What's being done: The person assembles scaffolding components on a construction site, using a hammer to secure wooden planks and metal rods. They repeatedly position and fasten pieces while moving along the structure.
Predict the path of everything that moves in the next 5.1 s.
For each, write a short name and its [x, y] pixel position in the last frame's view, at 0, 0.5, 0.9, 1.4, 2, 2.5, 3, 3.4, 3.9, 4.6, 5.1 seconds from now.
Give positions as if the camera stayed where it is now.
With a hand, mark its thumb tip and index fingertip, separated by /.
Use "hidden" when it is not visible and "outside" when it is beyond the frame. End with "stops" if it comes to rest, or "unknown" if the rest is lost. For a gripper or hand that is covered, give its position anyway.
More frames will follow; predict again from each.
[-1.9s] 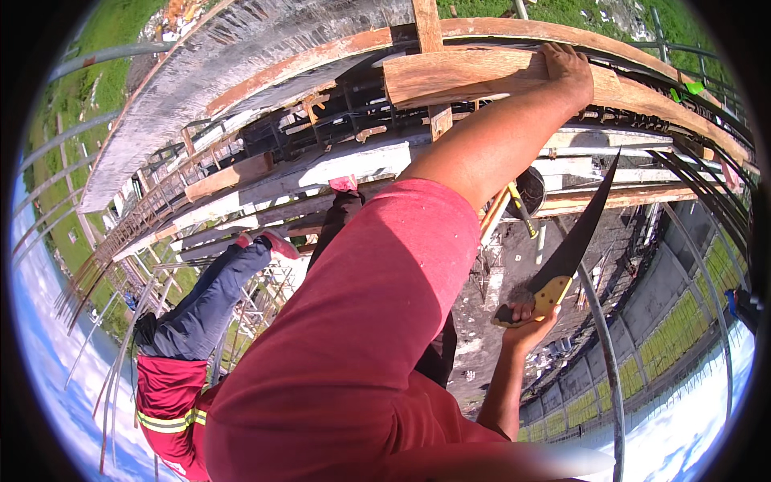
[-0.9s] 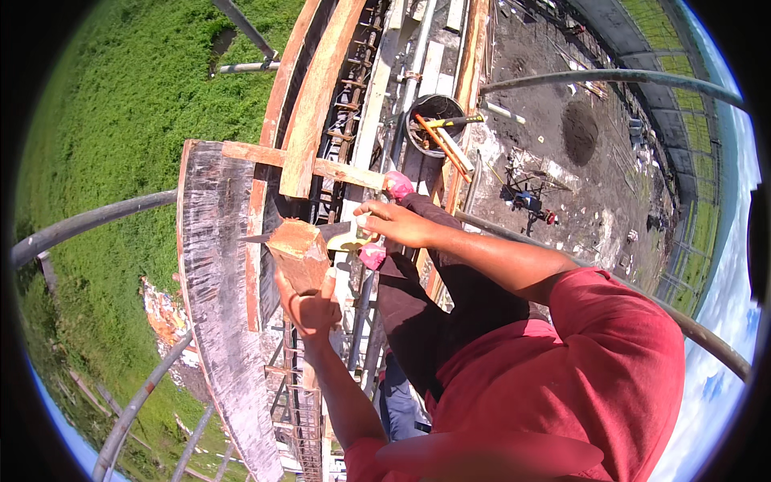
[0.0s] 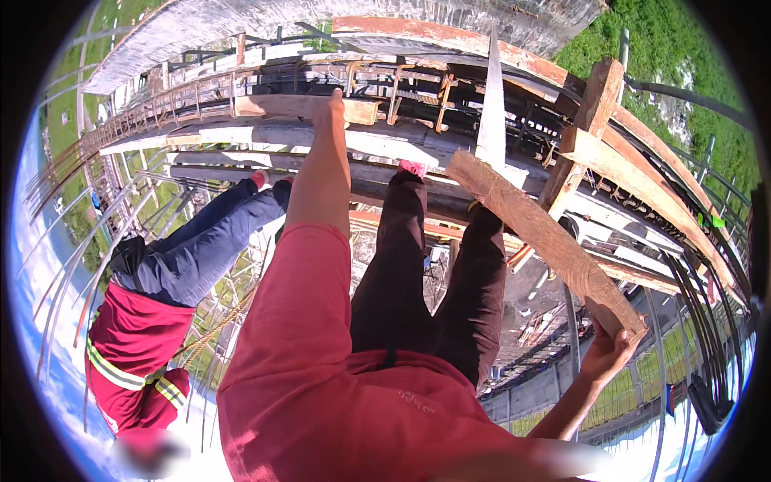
short reddish-brown wooden plank: [548, 239] [431, 112] [388, 121] [393, 130] [400, 124] [404, 127] [408, 118] [412, 121] [415, 115] [409, 114] [424, 118]
short pale wooden plank: [306, 108] [319, 123] [352, 148] [354, 146] [356, 139] [355, 132] [356, 138] [371, 142] [377, 134] stops
left hand: [331, 86]/[333, 99] [348, 136]/[343, 140] [400, 159]/[395, 166] [411, 159]/[387, 161] [425, 162]/[379, 165] [431, 169]/[374, 166] [440, 168]/[384, 161] [392, 123]/[389, 126] [419, 114]/[393, 117] [426, 96]/[400, 109] [357, 97]/[384, 88]
right hand: [626, 335]/[637, 309] [493, 181]/[517, 166] [432, 190]/[458, 171] [437, 200]/[460, 176] [445, 196]/[467, 177] [437, 202]/[463, 183] [458, 192]/[467, 178] [460, 193]/[464, 182] [471, 186]/[461, 178] [485, 165]/[469, 164] [474, 180]/[464, 175]

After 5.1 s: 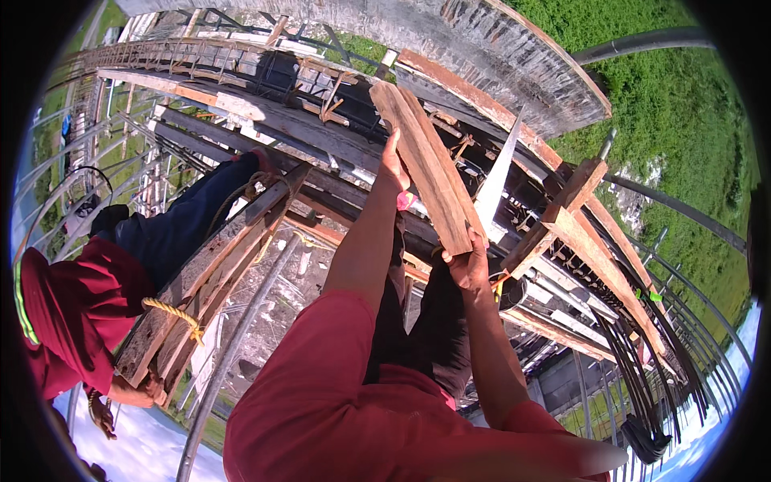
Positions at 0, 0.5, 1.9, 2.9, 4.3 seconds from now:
short reddish-brown wooden plank: [445, 166] [447, 167] [468, 226] [528, 399] [485, 403]
short pale wooden plank: [422, 169] [428, 171] [456, 224] [523, 395] [494, 398]
left hand: [396, 127]/[415, 127] [419, 123]/[418, 124] [422, 154]/[452, 171] [532, 260]/[553, 237] [565, 255]/[574, 234]
right hand: [473, 229]/[461, 222] [474, 230]/[463, 224] [471, 316]/[513, 289] [508, 417]/[518, 421] [482, 405]/[468, 408]

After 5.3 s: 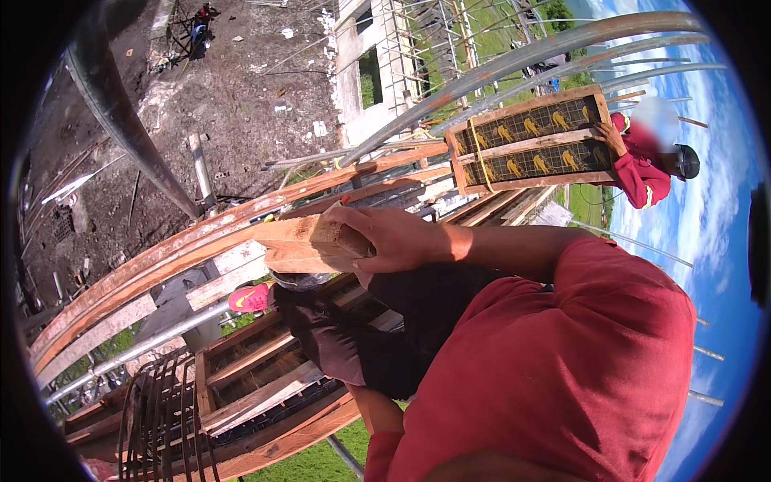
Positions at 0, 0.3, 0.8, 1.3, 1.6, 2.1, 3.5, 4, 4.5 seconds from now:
short reddish-brown wooden plank: [307, 231] [243, 299] [211, 366] [204, 357] [204, 361] [199, 370] [187, 377] [197, 351] [226, 289]
short pale wooden plank: [308, 258] [275, 302] [235, 363] [226, 352] [227, 354] [225, 358] [210, 372] [215, 366] [265, 394]
left hand: [307, 370]/[320, 366] [274, 377]/[291, 385] [241, 362]/[239, 337] [220, 353]/[219, 338] [221, 354]/[221, 335] [216, 359]/[218, 343] [202, 379]/[201, 366] [208, 378]/[214, 361] [289, 400]/[280, 394]
right hand: [361, 264]/[333, 213] [324, 282]/[285, 243] [244, 352]/[222, 328] [230, 351]/[219, 324] [232, 354]/[227, 326] [222, 374]/[215, 348] [194, 390]/[194, 362] [208, 354]/[217, 341] [256, 277]/[261, 264]

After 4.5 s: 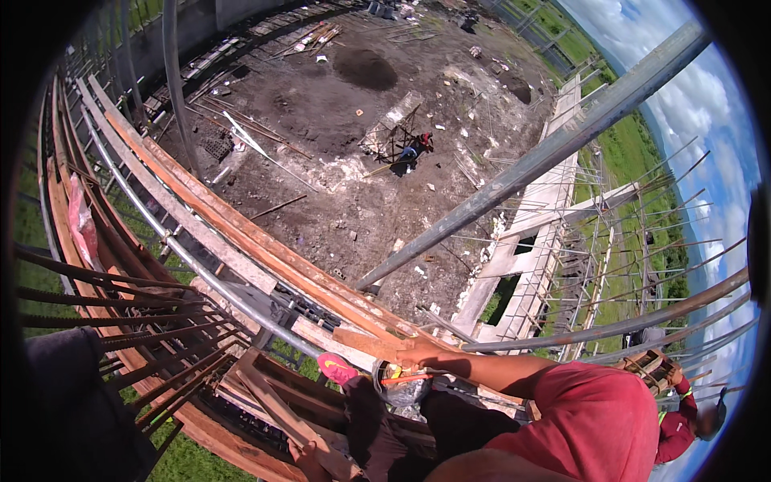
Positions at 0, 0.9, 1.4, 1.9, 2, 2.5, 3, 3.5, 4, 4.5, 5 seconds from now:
short reddish-brown wooden plank: [373, 346] [435, 345] [413, 381] [391, 425] [381, 414] [354, 437] [318, 431] [313, 450] stops
short pale wooden plank: [293, 422] [321, 460] outside outside outside outside outside [363, 478] [342, 407] [379, 367] [377, 400]
short weathered wooden plank: hidden hidden hidden hidden hidden hidden hidden hidden [464, 474] outside [340, 472]
left hand: [310, 442]/[300, 433] [361, 477]/[329, 475] outside outside outside outside outside outside [462, 469]/[465, 471] outside outside
right hand: [397, 359]/[399, 356] [458, 355]/[459, 349] [480, 370]/[450, 355] [438, 389]/[412, 390] [433, 383]/[406, 382] [420, 445]/[397, 437] [391, 464]/[371, 451] [380, 478]/[369, 472] [362, 410]/[349, 401] [407, 375]/[389, 362] [383, 408]/[375, 393]

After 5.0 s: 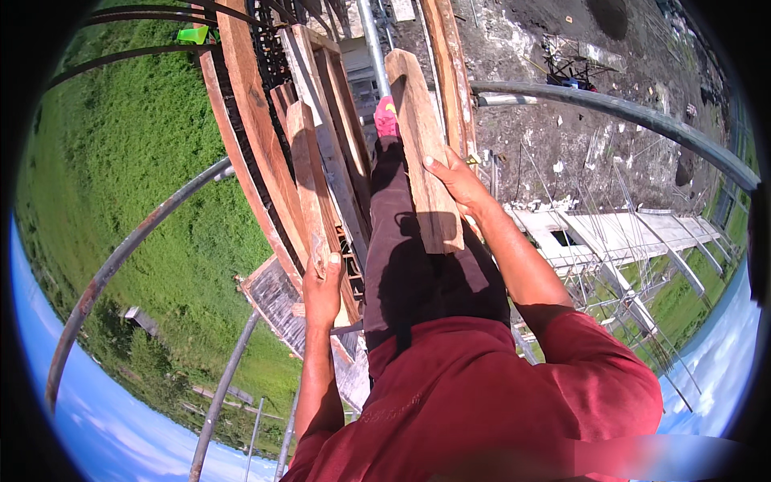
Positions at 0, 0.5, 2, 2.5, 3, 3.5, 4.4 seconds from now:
short pale wooden plank: [424, 151] [412, 150] [364, 52] [354, 39] [353, 36] [352, 34] [348, 32]
short weathered wooden plank: [311, 187] [382, 152] [342, 62] [335, 49] [336, 30] [335, 26] [326, 26]
left hand: [337, 265]/[329, 258] [395, 173]/[384, 180] [355, 56]/[357, 70] [343, 41]/[349, 50] [334, 42]/[333, 37] [334, 52]/[335, 30] [308, 50]/[311, 30]
right hand: [427, 158]/[425, 147] [407, 147]/[415, 139] [358, 48]/[373, 63] [343, 34]/[366, 49] [339, 32]/[361, 45] [342, 31]/[365, 46] [324, 31]/[341, 44]

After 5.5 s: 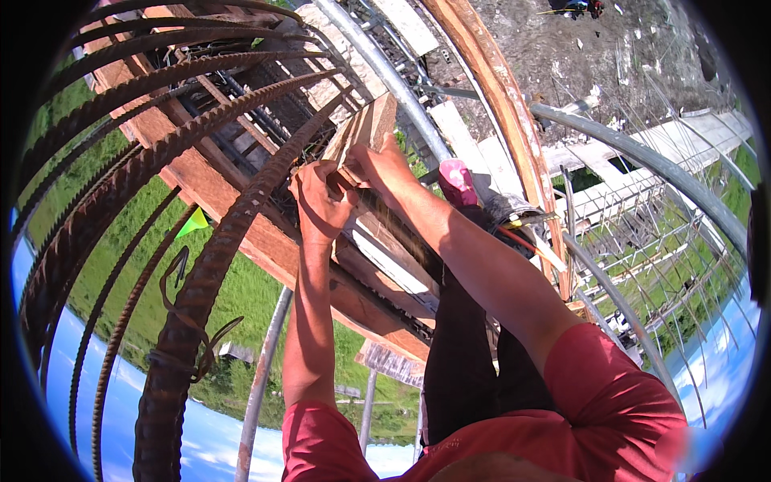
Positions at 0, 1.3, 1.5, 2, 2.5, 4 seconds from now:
short pale wooden plank: [378, 130] [384, 133] [431, 167] [570, 227] [597, 264] [595, 269]
short weathered wooden plank: [348, 147] [350, 146] [358, 154] [344, 273] [400, 373] [403, 317]
left hand: [353, 189]/[333, 164] [341, 188]/[329, 161] [358, 205]/[319, 172] [274, 350]/[237, 330] [300, 412]/[266, 392] [412, 322]/[395, 311]
right hand: [352, 150]/[378, 143] [365, 156]/[396, 144] [445, 196]/[449, 168] [577, 268]/[577, 231] [600, 290]/[600, 261] [605, 302]/[604, 272]

